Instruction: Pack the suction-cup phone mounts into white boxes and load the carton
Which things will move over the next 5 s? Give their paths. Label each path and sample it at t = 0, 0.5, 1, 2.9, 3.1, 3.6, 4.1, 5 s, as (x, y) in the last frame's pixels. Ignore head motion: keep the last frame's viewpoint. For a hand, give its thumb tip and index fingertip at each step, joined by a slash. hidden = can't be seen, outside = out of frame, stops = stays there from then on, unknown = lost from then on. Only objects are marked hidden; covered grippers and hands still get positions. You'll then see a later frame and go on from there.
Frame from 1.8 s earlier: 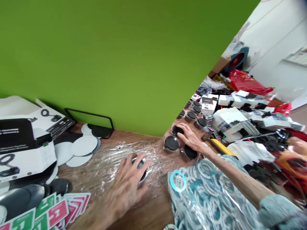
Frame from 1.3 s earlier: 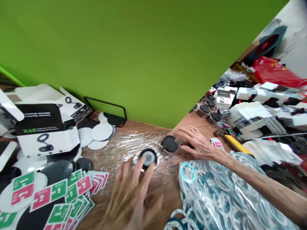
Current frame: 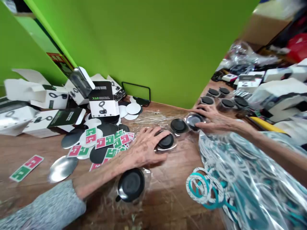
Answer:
bagged black suction mount: (131, 184) hidden hidden (126, 187) (126, 188) (125, 184) (127, 189) (119, 214)
bagged black suction mount: hidden hidden hidden hidden hidden hidden (219, 108) (160, 216)
bagged black suction mount: (165, 141) (127, 158) stops
bagged black suction mount: (195, 120) (149, 146) stops
bagged black suction mount: hidden hidden (153, 112) (133, 128) stops
bagged black suction mount: hidden hidden (163, 104) (155, 119) stops
bagged black suction mount: hidden hidden hidden (206, 107) (207, 109) (185, 143) stops
bunch of green-pink cards: (113, 146) (113, 146) (113, 146) (113, 146) (113, 146) (113, 146) (113, 146) (108, 141)
left hand: (164, 154)/(170, 133) (160, 214)/(163, 176) (150, 217)/(155, 191) (144, 203)/(155, 185) (144, 205)/(155, 186) (144, 200)/(154, 184) (147, 226)/(154, 190) (99, 182)/(101, 165)

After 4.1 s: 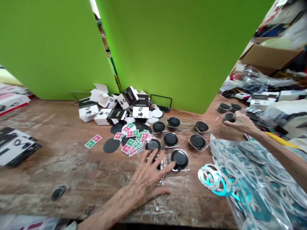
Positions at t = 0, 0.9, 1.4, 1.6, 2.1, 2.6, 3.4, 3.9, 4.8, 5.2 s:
bagged black suction mount: (154, 162) (152, 172) stops
bagged black suction mount: (229, 118) (177, 183) (179, 186) stops
bunch of green-pink cards: (134, 142) (130, 138) (116, 142) (118, 158) (125, 165) (129, 165) (128, 166) (127, 155) (153, 152) (143, 151)
left hand: (167, 189)/(174, 162) (136, 155)/(137, 144) (117, 143)/(119, 141) (120, 158)/(124, 152) (129, 162)/(134, 155) (133, 160)/(135, 156) (137, 162)/(140, 161) (134, 152)/(134, 154) (164, 154)/(158, 157) (153, 144)/(148, 149)
right hand: (224, 120)/(232, 118) (175, 202)/(177, 192) (181, 196)/(181, 181) (142, 170)/(141, 159) (128, 163)/(134, 155) (145, 156)/(148, 167) (138, 160)/(145, 165) (159, 143)/(161, 147) (176, 148)/(174, 148) (178, 133)/(181, 136)

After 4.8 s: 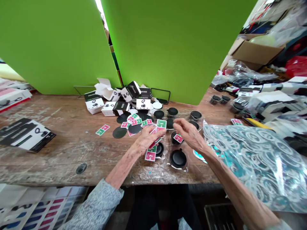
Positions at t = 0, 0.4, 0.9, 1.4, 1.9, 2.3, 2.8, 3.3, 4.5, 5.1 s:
bunch of green-pink cards: (158, 131) (150, 131) (151, 131) (148, 126) (151, 125) hidden hidden hidden hidden hidden
green-pink card: hidden hidden hidden hidden hidden (183, 116) (192, 127) stops
small bunch of green-pink cards: hidden hidden hidden hidden (131, 118) (132, 118) (133, 119) (132, 115) (149, 124) (127, 132)
left hand: (167, 131)/(162, 135) (159, 125)/(154, 131) (158, 128)/(157, 127) (154, 121)/(149, 122) (154, 118)/(151, 119) (150, 119)/(148, 118) (147, 128)/(144, 122) (132, 116)/(132, 120) (151, 128)/(149, 130) (127, 132)/(121, 132)
right hand: (176, 127)/(174, 128) (177, 119)/(179, 121) (161, 114)/(163, 117) (151, 117)/(154, 122) (169, 108)/(172, 112) (183, 116)/(187, 120) (189, 124)/(190, 125) (159, 119)/(159, 123) (165, 130)/(165, 132) (204, 109)/(203, 110)

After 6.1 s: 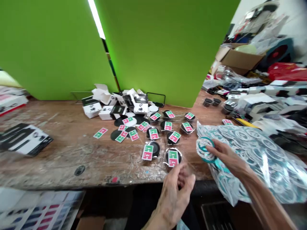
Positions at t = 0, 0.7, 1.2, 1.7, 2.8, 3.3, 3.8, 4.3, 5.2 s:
bunch of teal-white rings: (206, 149) (159, 175) (155, 180) (139, 179) (142, 149) (136, 142) (146, 137) (159, 136) (169, 128)
teal ring: hidden hidden (157, 168) (152, 150) hidden (152, 149) stops
white ring: hidden hidden hidden hidden hidden hidden hidden (159, 128) (175, 137)
left hand: (195, 174)/(190, 166) (156, 165)/(161, 162) (153, 168)/(156, 169) (138, 165)/(141, 166) (140, 138)/(145, 141) (136, 133)/(139, 137) (146, 126)/(148, 131) (159, 127)/(162, 130) (171, 121)/(172, 121)
right hand: (204, 147)/(208, 151) (164, 156)/(163, 161) (175, 150)/(174, 151) (155, 144)/(156, 147) (144, 135)/(148, 140) (155, 126)/(157, 130) (168, 120)/(170, 123) (163, 123)/(165, 126) (175, 118)/(178, 121)

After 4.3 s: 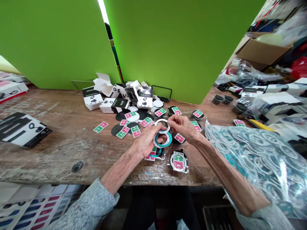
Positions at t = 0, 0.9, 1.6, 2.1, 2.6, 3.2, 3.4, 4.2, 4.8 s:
bunch of teal-white rings: (163, 137) (178, 128) (182, 124) (184, 121) (177, 116) (164, 113) (163, 113) (145, 115) (165, 114)
white ring: (162, 126) (180, 137) stops
teal ring: hidden (175, 120) hidden hidden (195, 127) stops
left hand: (164, 125)/(167, 130) (178, 119)/(179, 120) (180, 118)/(181, 116) (181, 118)/(180, 118) (175, 113)/(173, 115) (162, 109)/(162, 112) (161, 108)/(161, 111) (145, 111)/(144, 112) (162, 107)/(162, 110)
right hand: (168, 121)/(171, 125) (183, 117)/(186, 120) (187, 121)/(189, 127) (188, 112)/(189, 116) (196, 106)/(196, 109) (178, 104)/(178, 107) (166, 109)/(168, 111) (182, 106)/(180, 107) (166, 111)/(166, 111)

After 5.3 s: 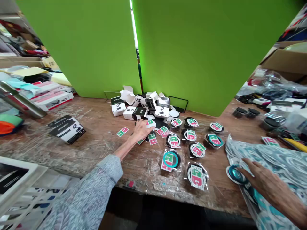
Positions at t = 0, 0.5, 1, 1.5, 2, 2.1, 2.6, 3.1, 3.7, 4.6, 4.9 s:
bunch of black-white discs: (142, 130) (140, 122) (138, 124) (130, 126) (126, 117) (126, 115) (136, 128) (135, 131) (139, 140) (142, 147) (137, 148)
few black-white discs: (160, 123) (160, 123) (153, 124) (150, 119) (147, 110) (145, 112) (144, 113) (144, 117) hidden hidden hidden
black disc: hidden hidden hidden hidden hidden hidden hidden hidden (148, 135) (156, 142) (172, 153)
left hand: (154, 128)/(151, 124) (140, 121)/(143, 117) (144, 124)/(139, 121) (135, 119)/(138, 119) unknown
right hand: (247, 179)/(238, 172) (180, 132)/(179, 133) (154, 125)/(158, 119) (153, 116)/(154, 116) (151, 106)/(154, 107) (148, 108)/(152, 109) (148, 110)/(152, 112) (149, 112)/(153, 114) (173, 133)/(173, 132) (166, 137)/(167, 141) (180, 144)/(181, 149)

